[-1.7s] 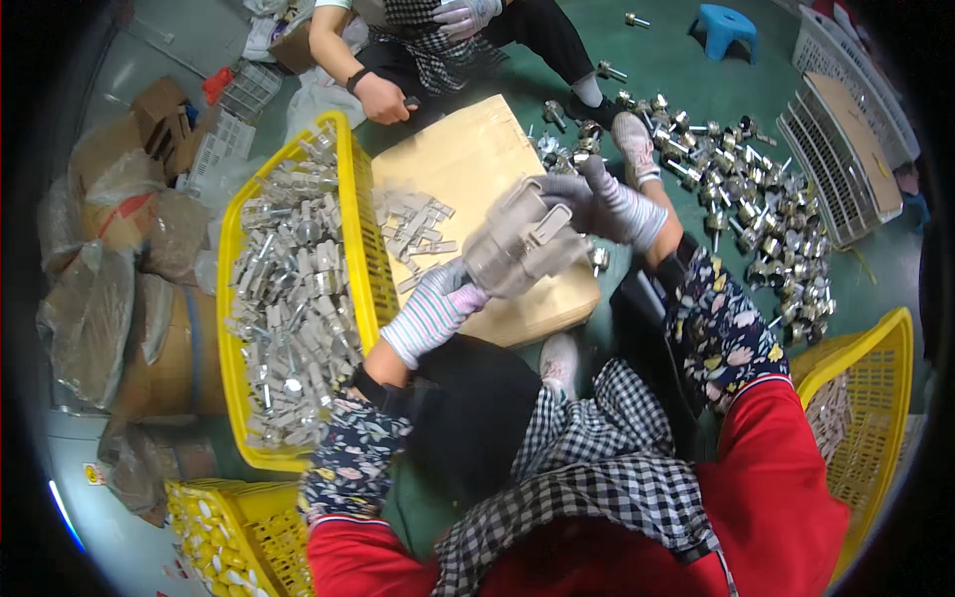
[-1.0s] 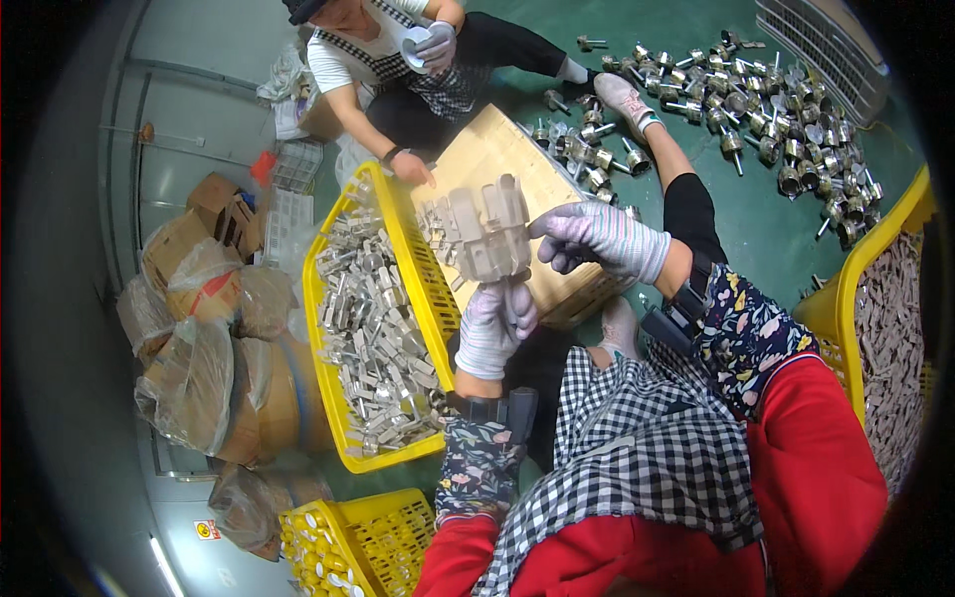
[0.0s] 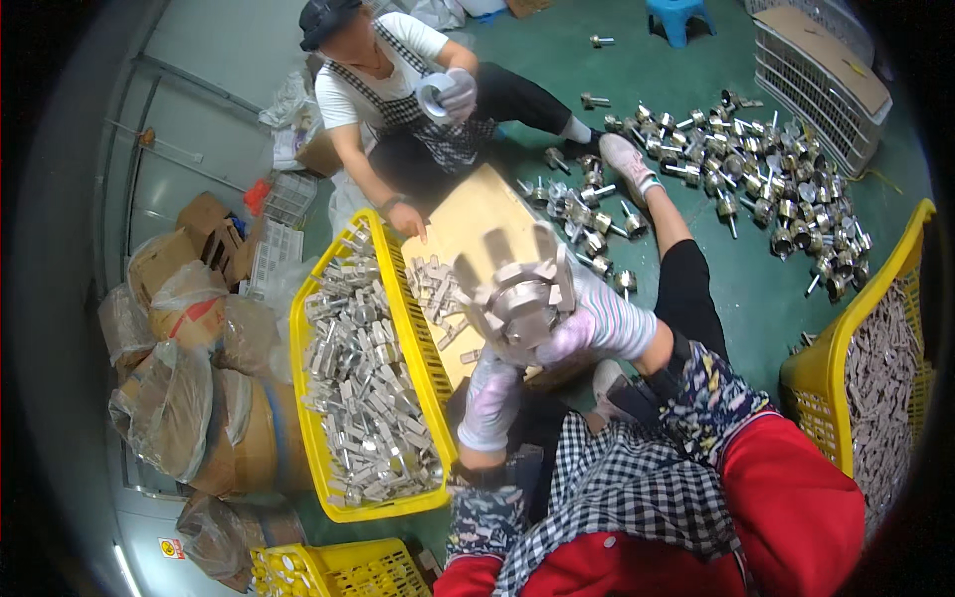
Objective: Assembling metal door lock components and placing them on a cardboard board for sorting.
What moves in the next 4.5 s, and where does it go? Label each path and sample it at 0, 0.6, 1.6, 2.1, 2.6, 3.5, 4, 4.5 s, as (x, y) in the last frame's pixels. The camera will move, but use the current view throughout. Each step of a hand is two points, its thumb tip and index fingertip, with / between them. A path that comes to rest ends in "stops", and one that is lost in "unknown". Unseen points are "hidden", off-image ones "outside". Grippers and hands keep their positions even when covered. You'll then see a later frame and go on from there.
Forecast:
round metal hub with grey clips attached: (516, 296) (499, 303) (506, 312) (496, 327) (504, 303) (373, 414) (350, 471) hidden
left hand: (511, 353)/(522, 323) (526, 359)/(506, 329) (458, 363)/(506, 309) (477, 373)/(487, 318) (527, 344)/(541, 320) (419, 440)/(406, 432) (355, 486)/(359, 491) (374, 490)/(371, 493)
right hand: (534, 367)/(501, 301) (503, 349)/(498, 287) (525, 354)/(501, 271) (508, 372)/(504, 267) (491, 348)/(514, 265) (509, 343)/(514, 347) (589, 364)/(593, 370) (665, 346)/(660, 339)

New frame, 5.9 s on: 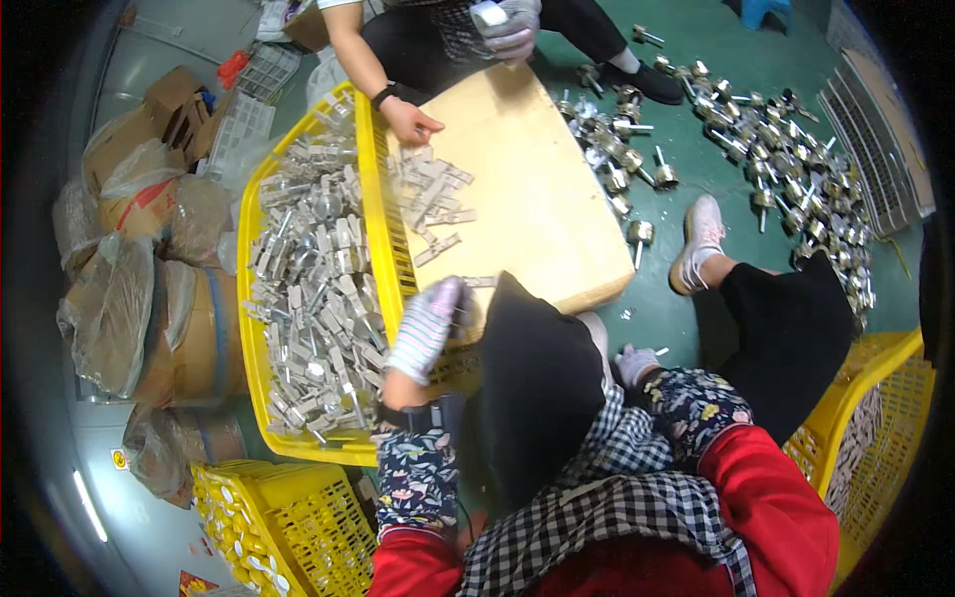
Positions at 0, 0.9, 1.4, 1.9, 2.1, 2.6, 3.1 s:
small heap of grey metal clips: (430, 194) (448, 196) (442, 208) (427, 219) (427, 219) hidden hidden
left hand: (458, 285)/(468, 291) (425, 158)/(402, 157) (468, 168)/(454, 153) (481, 223)/(483, 210) (470, 213)/(468, 200) (453, 62)/(473, 77) (426, 64)/(478, 81)
right hand: (621, 370)/(621, 361) (787, 312)/(791, 284) (745, 303)/(746, 284) (720, 303)/(721, 286) (722, 306)/(725, 287) (748, 319)/(753, 301) (762, 319)/(768, 304)

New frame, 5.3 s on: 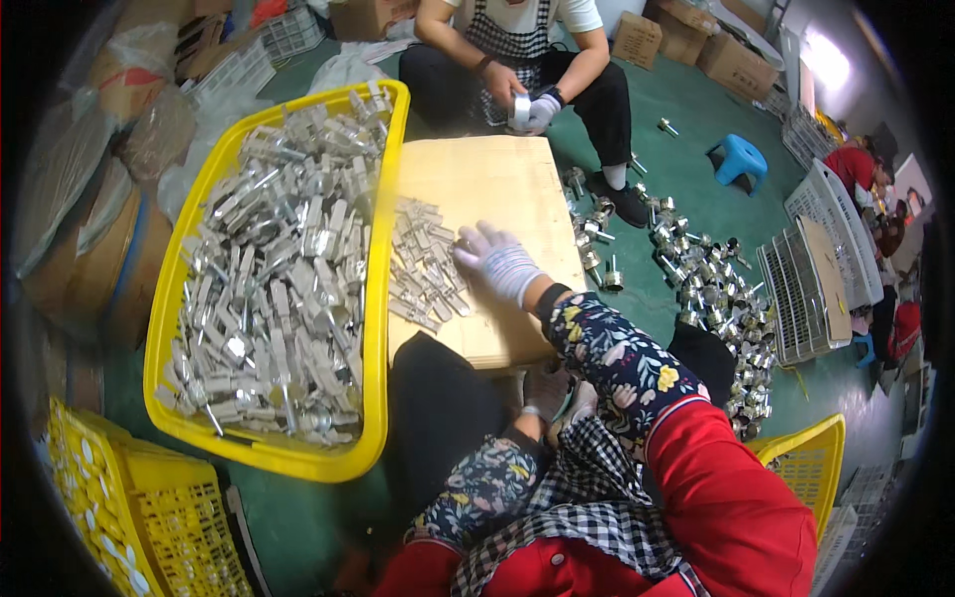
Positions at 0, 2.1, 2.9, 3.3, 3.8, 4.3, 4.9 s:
grey metal spring clip: hidden (425, 278) (425, 278) (431, 275) (536, 282) (535, 287) (541, 289)
left hand: (560, 376)/(563, 370) (543, 359)/(546, 360) (542, 362)/(541, 358) (538, 356)/(548, 349) (543, 358)/(548, 366) (537, 359)/(539, 358) (540, 359)/(541, 359)
right hand: (477, 268)/(465, 250) (560, 305)/(560, 304) (456, 315)/(472, 311) (436, 300)/(448, 295) (553, 277)/(551, 275) (551, 282)/(547, 279) (552, 282)/(555, 280)

